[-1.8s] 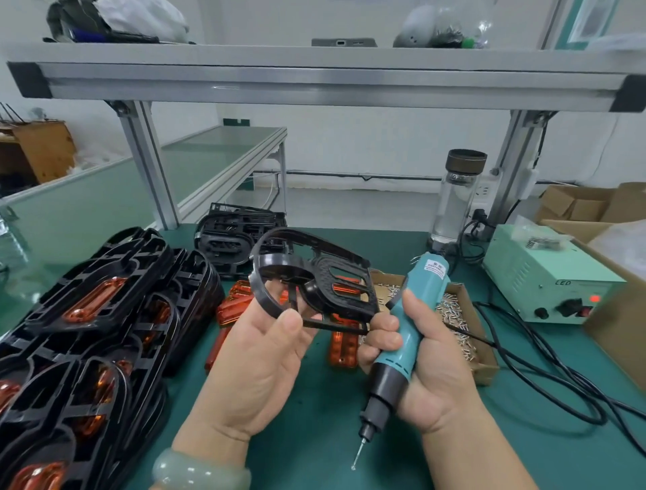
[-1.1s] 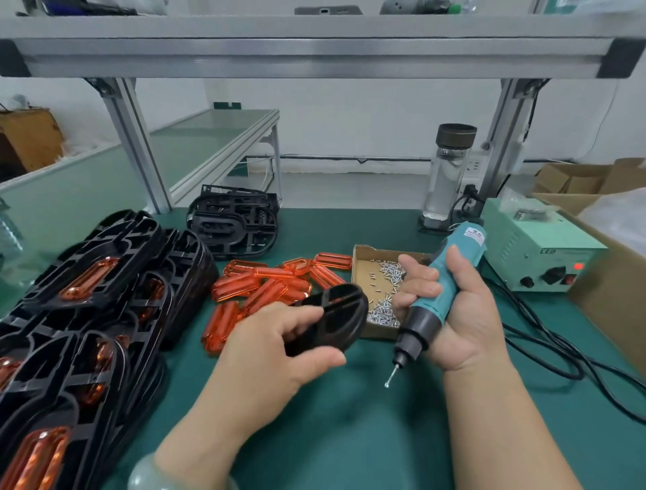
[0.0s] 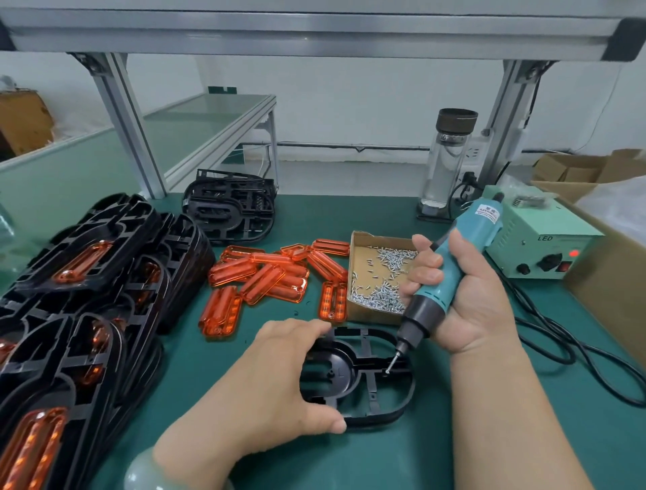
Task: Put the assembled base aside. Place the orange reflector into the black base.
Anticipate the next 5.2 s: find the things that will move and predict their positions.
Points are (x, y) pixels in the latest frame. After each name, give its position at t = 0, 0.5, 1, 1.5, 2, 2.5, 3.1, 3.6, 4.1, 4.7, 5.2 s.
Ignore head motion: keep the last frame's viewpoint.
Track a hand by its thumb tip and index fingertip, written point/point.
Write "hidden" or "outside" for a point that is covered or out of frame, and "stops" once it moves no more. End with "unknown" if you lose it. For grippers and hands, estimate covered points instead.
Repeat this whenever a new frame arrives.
teal electric screwdriver: (447, 275) (457, 259) (464, 278) (450, 283) (428, 293) (401, 299) (404, 304) (425, 294) stops
orange reflector: (333, 302) (333, 302) (333, 302) (322, 298) (327, 291) (340, 300) (334, 303) (304, 329) (317, 371) stops
left hand: (350, 424)/(337, 308) (295, 309)/(298, 287) (338, 291)/(308, 300) (313, 288)/(303, 300) (328, 295)/(327, 290) (327, 285)/(319, 276) (332, 299)/(326, 282) (300, 312)/(309, 310) (317, 340)/(315, 354) (319, 351)/(315, 354) (309, 367)/(303, 370)
right hand: (448, 229)/(418, 234) (445, 217)/(435, 228) (468, 236)/(449, 241) (449, 242)/(431, 246) (427, 244)/(404, 251) (406, 258)/(375, 264) (394, 256)/(375, 268) (417, 250)/(401, 262) stops

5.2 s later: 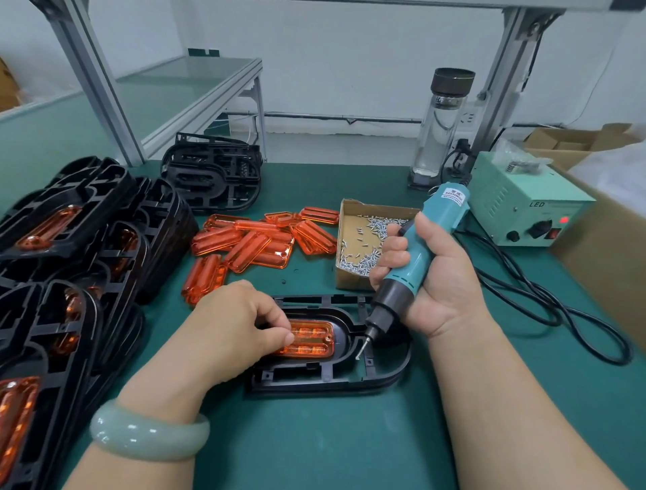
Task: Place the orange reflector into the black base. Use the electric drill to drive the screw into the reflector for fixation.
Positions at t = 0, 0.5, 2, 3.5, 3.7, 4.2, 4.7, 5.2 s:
teal electric screwdriver: (417, 261) (418, 261) (434, 258) (428, 259) (428, 260) (429, 257) (453, 248) (464, 252)
orange reflector: (302, 339) (300, 342) (324, 336) stops
left hand: (296, 335)/(290, 337) (295, 337)/(287, 341) (388, 255)/(379, 254) (372, 231)/(380, 232) (386, 233)/(381, 236) (338, 215)/(341, 203) (301, 267)/(307, 256) (319, 266)/(328, 267)
right hand: (411, 214)/(392, 226) (411, 214)/(392, 227) (430, 212)/(413, 225) (422, 214)/(405, 226) (422, 213)/(404, 225) (427, 209)/(410, 221) (439, 205)/(443, 217) (463, 205)/(459, 221)

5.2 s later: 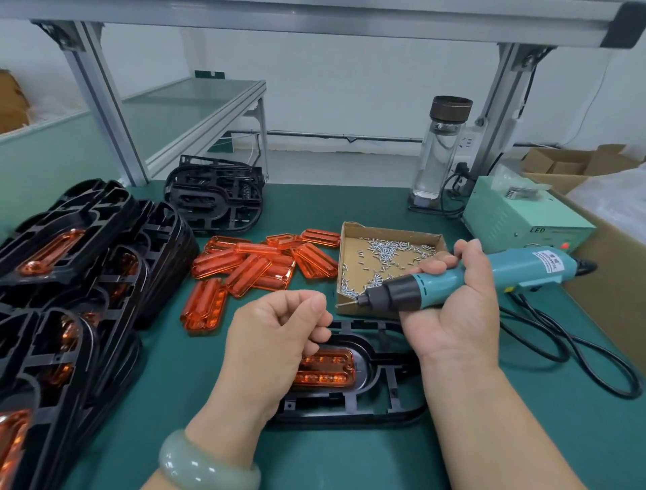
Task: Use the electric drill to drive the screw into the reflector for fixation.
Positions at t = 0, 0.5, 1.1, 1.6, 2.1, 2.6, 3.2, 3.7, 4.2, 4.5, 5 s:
teal electric screwdriver: (466, 281) (463, 281) (465, 280) (464, 281) (467, 279) (470, 278) (462, 283) (467, 280) (479, 266) (473, 252) (466, 249)
small silver screw: hidden (331, 308) (336, 306) (337, 310) (338, 308) (338, 305) (342, 308) (344, 309) (356, 344) (356, 357) (350, 363)
left hand: (320, 294)/(329, 296) (323, 300)/(327, 291) (327, 306)/(339, 309) (330, 303)/(345, 317) (329, 295)/(338, 330) (333, 299)/(342, 302) (334, 311)/(343, 313) (337, 310)/(342, 312) (340, 359)/(348, 350) stops
right hand: (464, 234)/(461, 249) (458, 235)/(456, 252) (463, 236)/(460, 252) (458, 235)/(456, 255) (457, 234)/(459, 252) (464, 234)/(463, 252) (460, 236)/(457, 254) (468, 234)/(464, 253) (458, 227)/(459, 246) (431, 228)/(440, 240) (418, 233)/(426, 236)

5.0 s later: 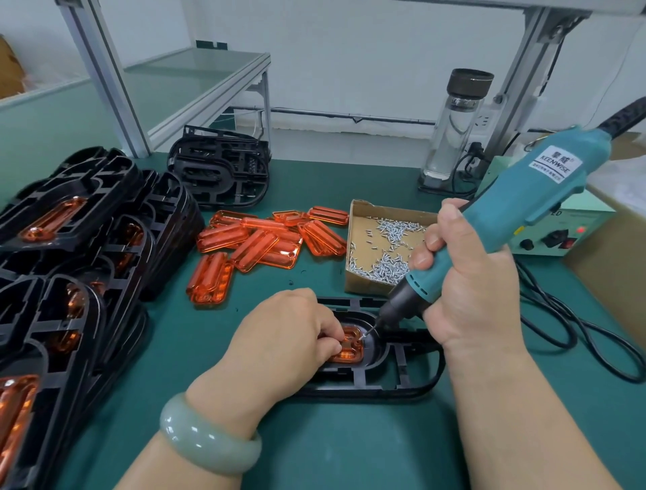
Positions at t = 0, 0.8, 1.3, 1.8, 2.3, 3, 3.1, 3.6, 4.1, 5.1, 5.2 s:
teal electric screwdriver: (488, 225) (464, 205) (452, 203) (450, 204) (445, 204) (471, 215) (470, 218) (477, 218) (500, 235) (484, 257) (484, 257)
left hand: (346, 332)/(351, 326) (346, 331)/(353, 323) (344, 331)/(352, 324) (345, 333)/(351, 326) (345, 333)/(349, 328) (347, 331)/(351, 326) (347, 331)/(350, 326) (347, 331)/(349, 326) (341, 327)/(349, 328) (402, 258)/(396, 262) (397, 258)/(395, 259)
right hand: (436, 208)/(446, 212) (407, 220)/(386, 202) (388, 222)/(393, 210) (381, 225)/(384, 210) (381, 226)/(388, 215) (401, 228)/(403, 210) (405, 225)/(406, 209) (399, 224)/(407, 207) (485, 202)/(476, 206) (458, 214)/(466, 225) (457, 215)/(466, 228)

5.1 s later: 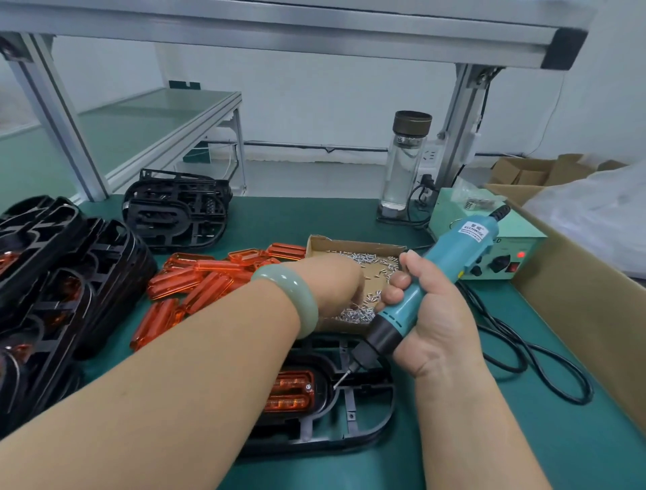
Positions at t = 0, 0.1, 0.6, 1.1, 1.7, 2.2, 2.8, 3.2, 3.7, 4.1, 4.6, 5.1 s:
left hand: (356, 293)/(352, 297) (351, 293)/(350, 293) (349, 290)/(351, 292) (341, 290)/(348, 292) (333, 286)/(344, 286) (325, 262)/(342, 263) (275, 327)/(279, 311) (285, 333)/(299, 333) (283, 336)/(301, 332) (284, 338)/(301, 332) (284, 336)/(300, 336) (285, 333)/(301, 339)
right hand: (399, 250)/(407, 261) (399, 251)/(407, 263) (395, 252)/(404, 266) (391, 252)/(399, 265) (393, 250)/(401, 261) (398, 247)/(404, 261) (421, 247)/(417, 258) (434, 250)/(429, 266) (432, 250)/(429, 267) (431, 248)/(426, 268) stops

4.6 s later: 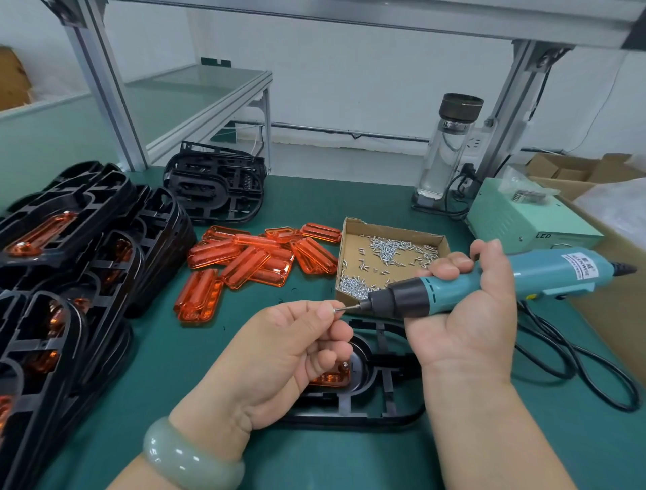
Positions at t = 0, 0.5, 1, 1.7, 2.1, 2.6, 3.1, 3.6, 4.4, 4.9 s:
left hand: (331, 311)/(344, 313) (332, 308)/(348, 315) (332, 307)/(350, 318) (336, 308)/(351, 306) (343, 307)/(348, 291) (333, 304)/(340, 318) (335, 307)/(340, 298) (328, 308)/(337, 306) (335, 313)/(339, 305) (294, 368)/(297, 342)

